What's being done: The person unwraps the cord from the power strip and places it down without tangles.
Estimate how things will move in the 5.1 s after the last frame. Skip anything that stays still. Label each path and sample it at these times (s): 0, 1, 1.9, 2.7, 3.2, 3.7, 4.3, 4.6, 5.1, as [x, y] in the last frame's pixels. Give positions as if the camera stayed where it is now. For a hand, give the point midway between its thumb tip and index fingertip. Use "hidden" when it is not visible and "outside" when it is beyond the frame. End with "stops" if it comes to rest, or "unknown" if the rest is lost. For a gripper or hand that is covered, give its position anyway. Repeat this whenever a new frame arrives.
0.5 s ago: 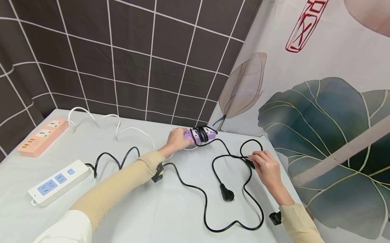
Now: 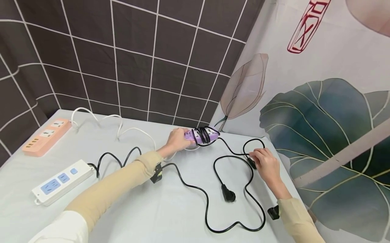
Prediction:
purple power strip with black cord: [201, 136] [206, 143] [209, 149] [209, 151] [206, 148] [202, 143] [195, 136] [193, 133] [193, 132]
left hand: [195, 139] [200, 142] [202, 147] [202, 151] [199, 148] [196, 142] [189, 137] [187, 134] [186, 133]
right hand: [256, 155] [248, 143] [255, 130] [262, 124] [270, 124] [280, 127] [282, 140] [278, 146] [265, 154]

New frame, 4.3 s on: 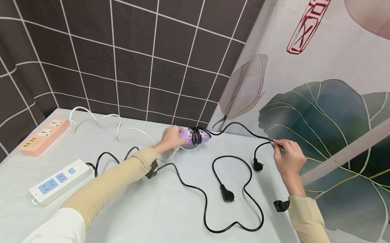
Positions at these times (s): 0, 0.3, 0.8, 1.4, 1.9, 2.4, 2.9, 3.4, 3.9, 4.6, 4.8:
purple power strip with black cord: [194, 136] [192, 133] [192, 132] [194, 134] [196, 137] [201, 140] [204, 142] [204, 142] [207, 145] [205, 141] [204, 141]
left hand: [188, 137] [186, 134] [185, 133] [187, 135] [190, 138] [195, 140] [197, 142] [198, 142] [200, 143] [198, 141] [198, 141]
right hand: [280, 140] [277, 146] [263, 154] [255, 155] [243, 143] [223, 142] [225, 146] [225, 145] [223, 142] [227, 139] [227, 139]

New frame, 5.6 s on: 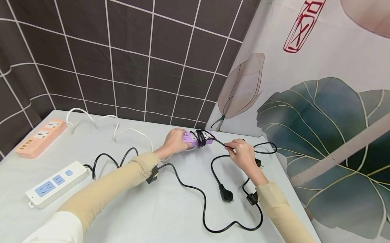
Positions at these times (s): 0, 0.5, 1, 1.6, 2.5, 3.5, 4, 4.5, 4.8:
purple power strip with black cord: [198, 138] [198, 137] [200, 137] [205, 140] [208, 149] [199, 145] [196, 139] [193, 136] [193, 134]
left hand: [191, 139] [191, 137] [194, 138] [197, 140] [201, 146] [193, 142] [189, 138] [187, 136] [186, 134]
right hand: [228, 147] [231, 153] [233, 154] [234, 149] [236, 136] [243, 125] [247, 130] [250, 142] [251, 146]

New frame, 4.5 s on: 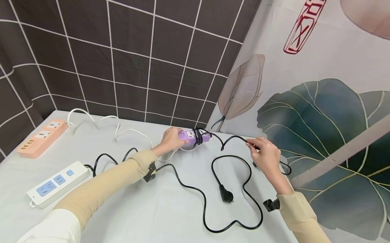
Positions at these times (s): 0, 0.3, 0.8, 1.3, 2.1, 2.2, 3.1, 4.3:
purple power strip with black cord: [194, 136] [193, 135] [192, 133] [194, 134] [202, 140] [203, 141] [204, 150] [191, 135]
left hand: [187, 136] [186, 135] [185, 134] [186, 135] [194, 140] [195, 141] [197, 146] [185, 134]
right hand: [250, 142] [251, 147] [246, 150] [241, 149] [237, 141] [238, 140] [246, 129] [262, 132]

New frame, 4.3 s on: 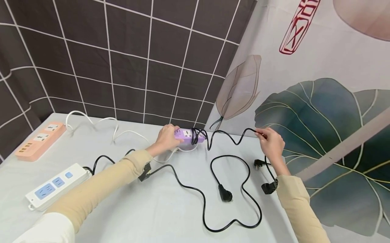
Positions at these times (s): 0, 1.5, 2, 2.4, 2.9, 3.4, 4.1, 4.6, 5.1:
purple power strip with black cord: [190, 136] [193, 134] [195, 137] [196, 138] [197, 139] [196, 138] [193, 131] [197, 133] [200, 145]
left hand: [183, 135] [187, 133] [188, 135] [189, 136] [190, 141] [189, 141] [186, 134] [190, 136] [194, 145]
right hand: [260, 131] [217, 130] [215, 134] [216, 135] [216, 135] [218, 133] [220, 136] [224, 132] [227, 132]

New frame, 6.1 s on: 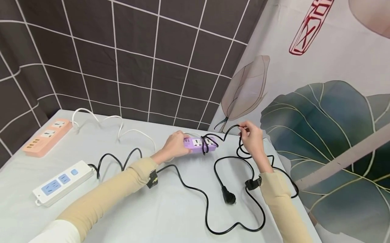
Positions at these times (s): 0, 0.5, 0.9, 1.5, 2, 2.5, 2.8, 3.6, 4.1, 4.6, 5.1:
purple power strip with black cord: [200, 144] [194, 136] [194, 135] [202, 141] [205, 151] [201, 149] [196, 142] [189, 127] [198, 128] [208, 136] [214, 144]
left hand: [193, 146] [188, 139] [188, 138] [196, 143] [198, 150] [194, 148] [189, 142] [185, 131] [192, 133] [202, 137] [207, 145]
right hand: [242, 126] [246, 140] [242, 148] [233, 140] [233, 132] [234, 126] [236, 126] [246, 136] [244, 141] [238, 141] [235, 138]

